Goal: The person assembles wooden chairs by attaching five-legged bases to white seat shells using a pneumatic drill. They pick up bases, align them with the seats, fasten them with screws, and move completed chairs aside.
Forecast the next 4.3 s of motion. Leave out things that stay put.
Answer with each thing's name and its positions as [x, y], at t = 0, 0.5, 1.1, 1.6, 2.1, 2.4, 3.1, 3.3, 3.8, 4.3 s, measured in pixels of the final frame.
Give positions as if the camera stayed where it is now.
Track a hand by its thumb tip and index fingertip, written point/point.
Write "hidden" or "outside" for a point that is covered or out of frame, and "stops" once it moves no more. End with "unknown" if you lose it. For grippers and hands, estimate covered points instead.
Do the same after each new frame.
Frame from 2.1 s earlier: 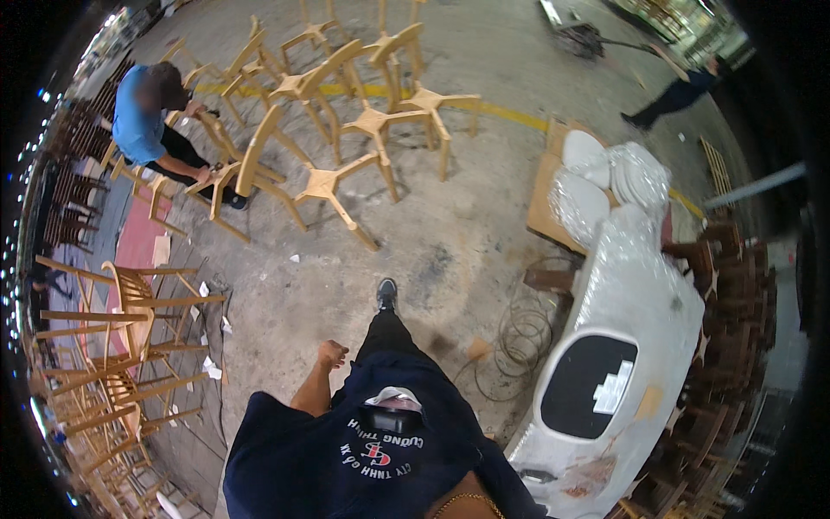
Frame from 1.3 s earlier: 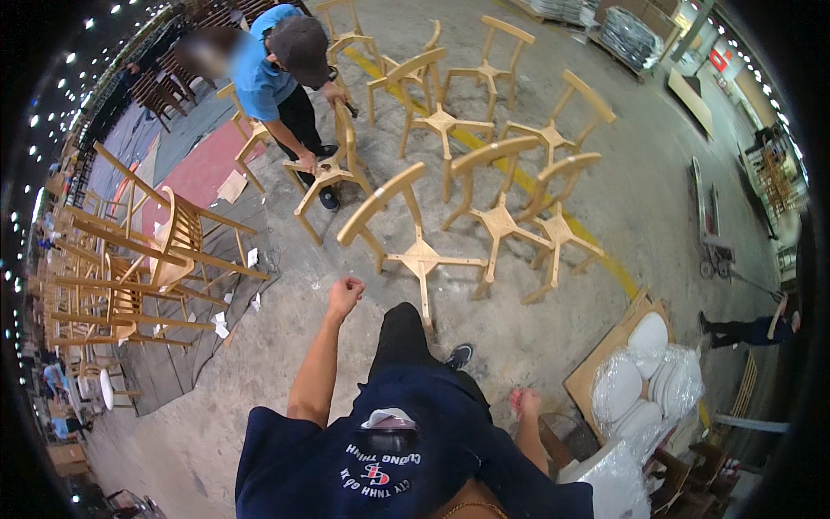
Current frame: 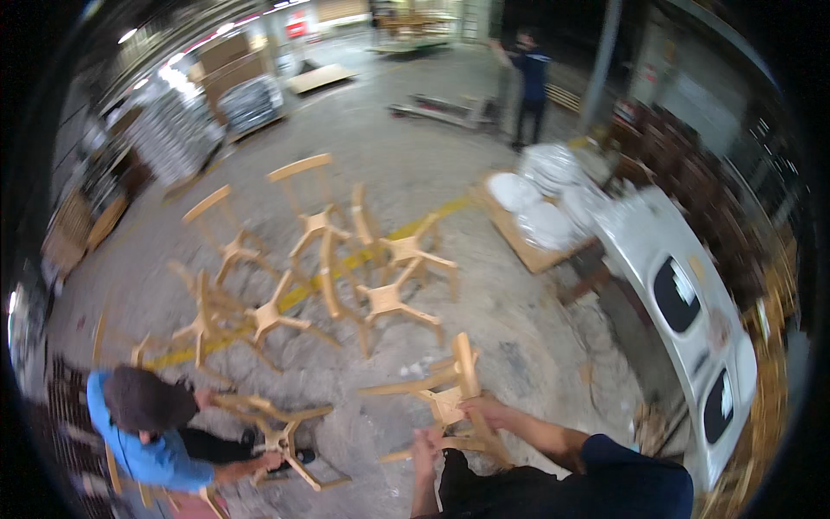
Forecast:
light wooden chair frame: [447, 405] [599, 445] [705, 461] [728, 414] [717, 399] [707, 405] [714, 403] stops
left hand: [426, 423]/[437, 425] [650, 418]/[646, 408] [696, 513]/[696, 511] [722, 466]/[725, 465] [711, 449]/[714, 447] [704, 447]/[710, 438] [585, 408]/[586, 410] [591, 430]/[588, 433] [551, 356]/[543, 359] [455, 355]/[448, 359]
right hand: [462, 402]/[460, 402] [697, 496]/[705, 486] unknown

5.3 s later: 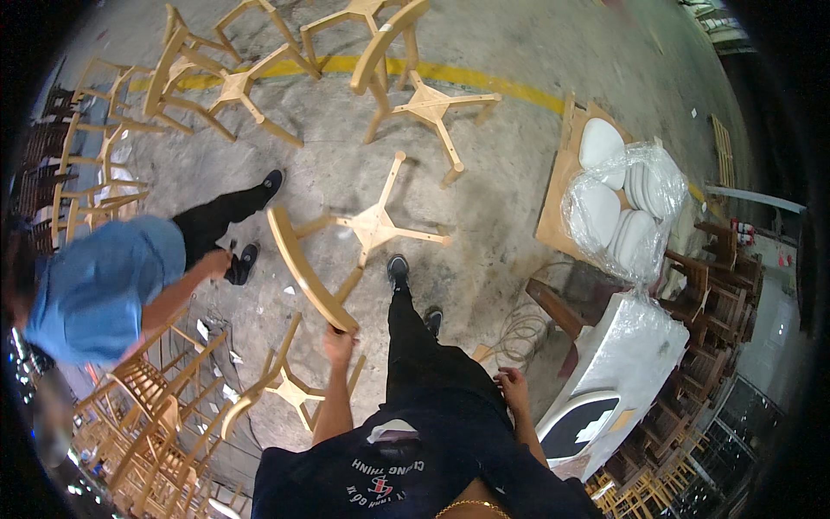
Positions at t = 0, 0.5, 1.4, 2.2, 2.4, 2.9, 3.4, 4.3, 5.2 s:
light wooden chair frame: [373, 227] [390, 301] [495, 346] [539, 503] [549, 496] [578, 457] [576, 437] stops
left hand: [355, 320]/[344, 313] [390, 432]/[389, 428] [420, 385]/[434, 365] outside outside [524, 486]/[532, 485] [533, 466]/[546, 457] [553, 466]/[556, 463] [560, 483]/[565, 483]
right hand: [500, 372]/[498, 368] [372, 370]/[372, 352] [542, 497]/[567, 471] outside outside [535, 518]/[541, 517] [554, 485]/[555, 483] [556, 483]/[557, 480] [560, 480]/[563, 474]

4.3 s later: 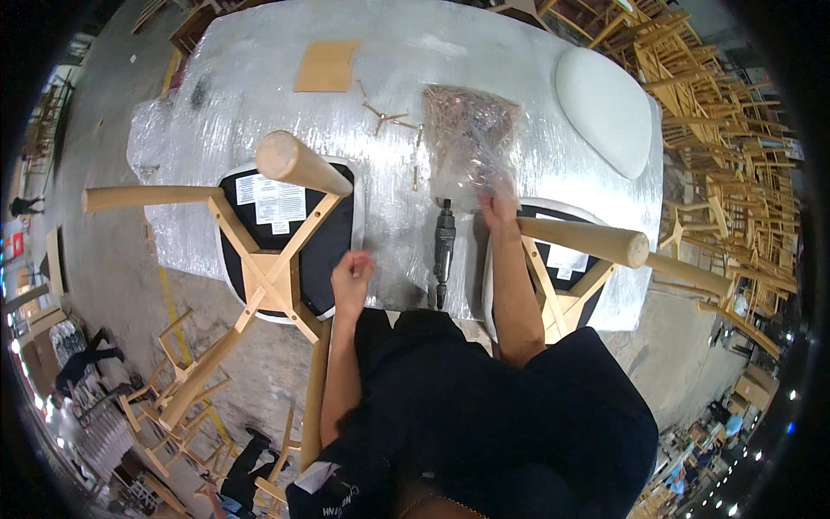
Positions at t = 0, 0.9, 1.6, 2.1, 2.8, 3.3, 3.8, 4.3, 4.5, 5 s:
handful of copper-colored screws: hidden [420, 245] [407, 242] [397, 234] [374, 241] [380, 240] [358, 252] [355, 281] [357, 281] [342, 297]
left hand: [374, 261]/[370, 254] [408, 242]/[416, 223] [307, 223]/[305, 219] [313, 218]/[313, 215] [345, 234]/[342, 219] [210, 222]/[208, 221] [321, 248]/[317, 228] [336, 272]/[334, 259] [306, 281]/[303, 268] [318, 288]/[316, 274]
right hand: [495, 171]/[492, 164] [427, 220]/[401, 222] [405, 217]/[389, 227] [395, 205]/[376, 216] [370, 213]/[350, 229] [370, 215]/[357, 227] [351, 217]/[331, 240] [341, 247]/[327, 275] [342, 251]/[329, 280] [322, 270]/[319, 302]

